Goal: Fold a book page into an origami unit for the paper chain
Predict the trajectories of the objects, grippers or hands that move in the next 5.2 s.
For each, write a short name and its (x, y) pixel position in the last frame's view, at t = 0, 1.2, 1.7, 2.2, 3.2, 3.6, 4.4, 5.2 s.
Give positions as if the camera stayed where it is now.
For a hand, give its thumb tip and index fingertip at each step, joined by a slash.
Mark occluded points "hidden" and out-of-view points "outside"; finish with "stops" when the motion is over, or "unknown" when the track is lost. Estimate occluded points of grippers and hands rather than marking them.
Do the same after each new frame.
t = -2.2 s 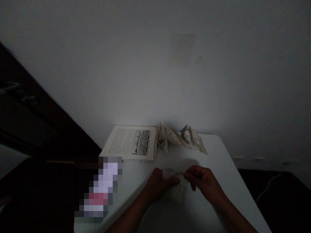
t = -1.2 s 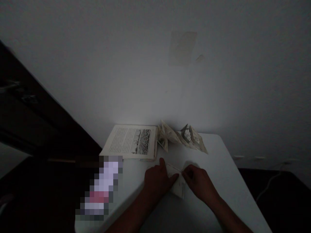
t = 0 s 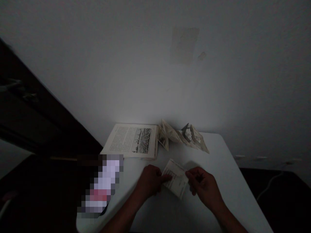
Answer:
folded book page: (175, 179) (175, 187) (175, 185) (174, 186) (174, 197) (173, 196) (175, 190) (178, 189)
left hand: (171, 176)/(162, 185) (177, 177)/(172, 159) (179, 176)/(177, 175) (178, 175)/(178, 176) (178, 183)/(179, 182) (165, 177)/(166, 179) (173, 177)/(159, 180) (172, 180)/(159, 186)
right hand: (187, 172)/(189, 178) (185, 178)/(184, 180) (185, 177)/(186, 180) (185, 177)/(186, 180) (182, 184)/(184, 188) (184, 181)/(186, 185) (187, 177)/(188, 181) (188, 176)/(190, 179)

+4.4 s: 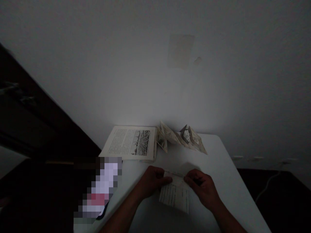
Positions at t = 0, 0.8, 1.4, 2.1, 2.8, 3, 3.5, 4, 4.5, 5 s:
folded book page: (174, 192) (177, 190) (179, 189) (168, 171) (170, 175) (170, 174) (174, 175) (175, 170) stops
left hand: (172, 179)/(159, 183) (172, 182)/(158, 188) (167, 181)/(173, 167) (177, 184)/(177, 183) (172, 173)/(171, 174) (167, 171)/(167, 173) (164, 174)/(165, 164) (174, 176)/(178, 190) (181, 182)/(182, 189) (174, 176)/(175, 194)
right hand: (186, 179)/(188, 183) (187, 177)/(189, 181) (187, 176)/(189, 180) (183, 181)/(180, 177) (181, 181)/(180, 187) (182, 181)/(179, 186) (184, 180)/(182, 188) (185, 179)/(183, 182) stops

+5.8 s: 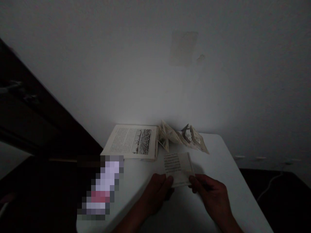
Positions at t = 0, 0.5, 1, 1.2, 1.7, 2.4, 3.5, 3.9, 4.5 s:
folded book page: (178, 170) (177, 173) (177, 176) (177, 176) (178, 189) (175, 195) (178, 204) (177, 201) (177, 200)
left hand: (174, 177)/(169, 194) (172, 172)/(174, 183) (167, 169)/(171, 170) (164, 169)/(168, 165) (181, 182)/(184, 184) (177, 178)/(178, 177) (174, 181)/(176, 184) (173, 175)/(173, 185) (178, 179)/(181, 186)
right hand: (191, 179)/(189, 182) (190, 180)/(188, 186) (189, 182)/(188, 188) (191, 181)/(191, 189) (187, 184)/(184, 190) (188, 189)/(188, 200) (187, 193)/(190, 203) stops

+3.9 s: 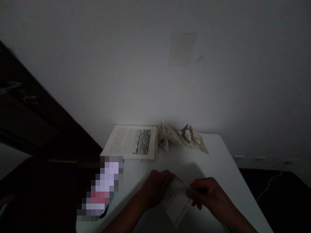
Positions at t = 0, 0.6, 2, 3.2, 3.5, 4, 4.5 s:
folded book page: (176, 201) (177, 200) (176, 177) (178, 179) stops
left hand: (172, 176)/(173, 185) (177, 180)/(181, 186) (167, 171)/(168, 163) (169, 191)/(174, 189) (170, 190)/(173, 189) (165, 188)/(170, 183) (164, 186)/(169, 181)
right hand: (186, 190)/(189, 201) (187, 191)/(190, 201) (193, 177)/(191, 191) (191, 176)/(189, 175) (193, 187)/(187, 181) (191, 189)/(184, 187) (190, 187)/(185, 186)

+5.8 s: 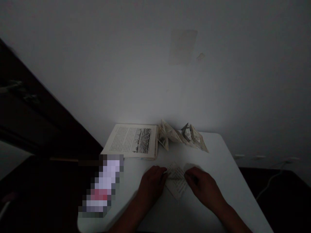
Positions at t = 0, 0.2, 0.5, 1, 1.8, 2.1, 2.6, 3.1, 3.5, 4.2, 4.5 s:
left hand: (166, 174)/(167, 172) (165, 174)/(166, 175) (165, 174)/(166, 175) (166, 173)/(167, 175) (165, 177)/(171, 169) (165, 176)/(171, 168) (172, 172)/(172, 169) (174, 172)/(171, 170) (174, 171)/(176, 164) (175, 165)/(173, 165) (175, 165)/(174, 165)
right hand: (188, 176)/(186, 178) (188, 176)/(186, 179) (188, 175)/(187, 178) (187, 175)/(187, 178) (187, 175)/(187, 177) (187, 174)/(187, 177) (187, 175)/(187, 177) (186, 174)/(187, 177) (187, 174)/(188, 177) (180, 176)/(187, 176) (180, 177)/(185, 174)

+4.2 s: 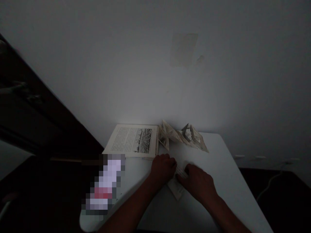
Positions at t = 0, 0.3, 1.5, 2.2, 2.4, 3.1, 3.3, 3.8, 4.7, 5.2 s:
folded book page: (176, 181) (177, 181) (180, 178) (181, 177) (181, 177) (182, 178) (182, 177) (181, 176) (179, 175) (179, 175)
left hand: (176, 165)/(174, 165) (176, 165)/(174, 165) (179, 181)/(179, 164) (177, 180)/(177, 163) (176, 179)/(174, 161) (176, 179)/(172, 165) (176, 180)/(174, 165) (179, 185)/(176, 165) (177, 181)/(175, 168) (177, 179)/(174, 167)
right hand: (181, 176)/(187, 176) (181, 177)/(186, 173) (183, 177)/(189, 167) (183, 177)/(190, 168) (184, 176)/(192, 167) (183, 176)/(193, 168) (185, 175)/(193, 167) (182, 176)/(190, 168) (181, 178)/(187, 170) (182, 178)/(187, 165)

